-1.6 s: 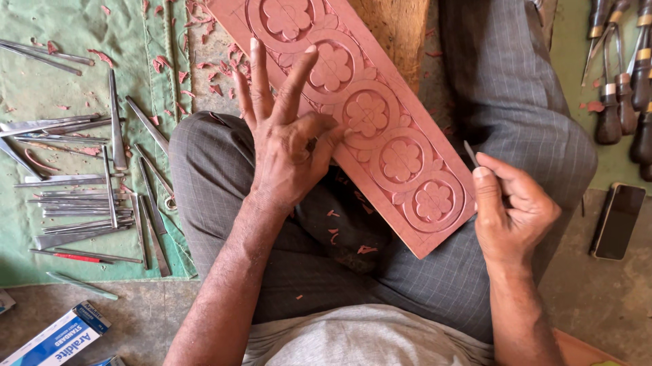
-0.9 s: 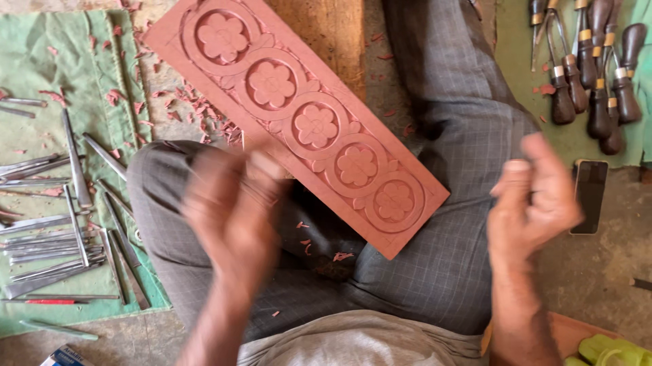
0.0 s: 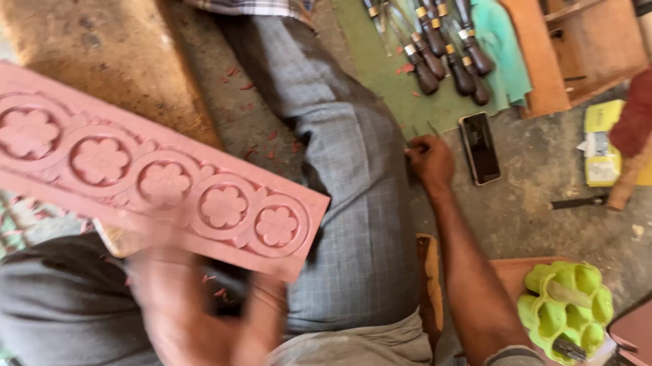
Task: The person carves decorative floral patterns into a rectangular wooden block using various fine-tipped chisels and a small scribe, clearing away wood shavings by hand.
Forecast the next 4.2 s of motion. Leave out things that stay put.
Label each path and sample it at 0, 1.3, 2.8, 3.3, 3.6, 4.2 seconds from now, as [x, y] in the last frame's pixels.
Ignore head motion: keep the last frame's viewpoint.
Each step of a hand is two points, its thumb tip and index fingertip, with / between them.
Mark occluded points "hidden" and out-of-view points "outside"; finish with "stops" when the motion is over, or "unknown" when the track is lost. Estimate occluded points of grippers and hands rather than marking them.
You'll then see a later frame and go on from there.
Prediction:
reddish carved wooden block: [153, 181] [124, 215] [120, 250] [119, 247] stops
thin steel carving chisel: [418, 145] hidden [114, 220] stops
left hand: [273, 254]/[131, 214] [51, 342]/outside outside outside stops
right hand: [406, 151]/[414, 143] [293, 36]/[295, 45] [133, 220]/[118, 218] [126, 216]/[105, 216] [122, 217]/[103, 219] [126, 224]/[110, 221]

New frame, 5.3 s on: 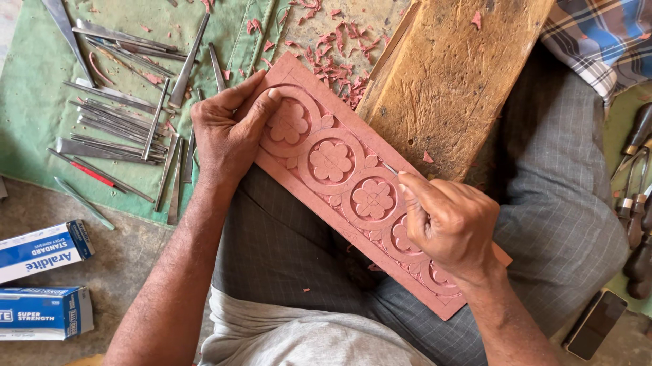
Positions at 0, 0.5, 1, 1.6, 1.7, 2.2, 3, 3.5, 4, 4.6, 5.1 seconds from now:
right hand: [409, 186]/[403, 176] [417, 193]/[397, 175] [423, 185]/[402, 172] [426, 176]/[398, 169] [426, 177]/[395, 169] [438, 185]/[401, 173] [437, 188]/[398, 176] [426, 182]/[398, 172] [433, 189]/[402, 172] [414, 188]/[404, 176] [417, 183]/[404, 170]

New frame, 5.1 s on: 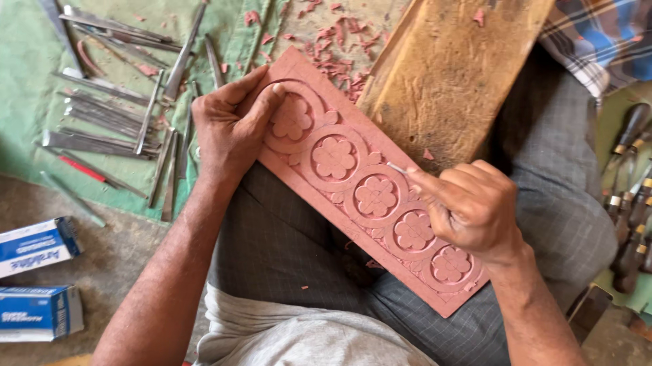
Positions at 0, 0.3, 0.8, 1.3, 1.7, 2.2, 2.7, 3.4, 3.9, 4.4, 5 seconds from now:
thin steel carving chisel: [404, 172] [405, 171] [429, 174] [404, 168] [408, 169] [421, 160] [435, 150] [414, 144] [408, 160] [411, 166] [391, 168]
right hand: [425, 183]/[413, 169] [445, 181]/[409, 172] [443, 184]/[434, 175] [438, 168]/[409, 166] [441, 174]/[415, 169] [432, 178]/[429, 169] [427, 157]/[418, 146] [404, 145]/[413, 136] [387, 159]/[395, 154] [408, 165]/[420, 163] [404, 183]/[399, 166]

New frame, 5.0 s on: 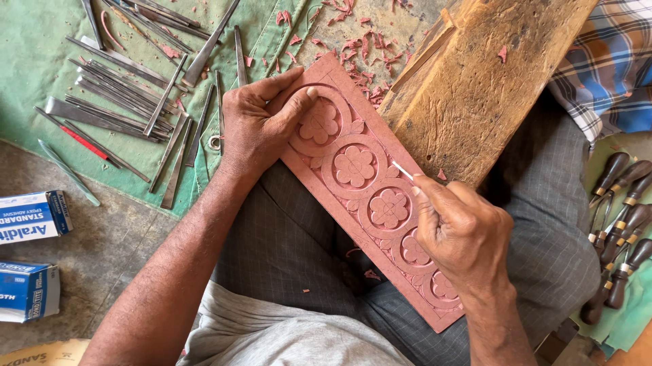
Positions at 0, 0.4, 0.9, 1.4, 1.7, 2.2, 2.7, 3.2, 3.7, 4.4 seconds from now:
reddish carved wooden block: [389, 199] [391, 199] [390, 198] [390, 199] [389, 198] [390, 199] [391, 200] [391, 200] [390, 199] [395, 211]
thin steel carving chisel: [410, 177] [410, 176] [410, 174] [411, 172] [408, 170] [412, 172] [413, 173] [441, 194] hidden hidden
left hand: [311, 94]/[298, 70] [313, 94]/[299, 70] [312, 93]/[298, 69] [311, 94]/[298, 69] [311, 93]/[298, 69] [311, 94]/[298, 70] [313, 95]/[300, 71] [312, 95]/[299, 71] [311, 95]/[298, 71] [326, 102]/[321, 85]
right hand: [420, 192]/[418, 175] [417, 190]/[418, 175] [422, 178]/[422, 168] [429, 182]/[422, 173] [423, 181]/[418, 168] [424, 181]/[422, 173] [428, 183]/[427, 175] [431, 183]/[430, 173] [425, 179]/[426, 168] [576, 261]/[579, 249]

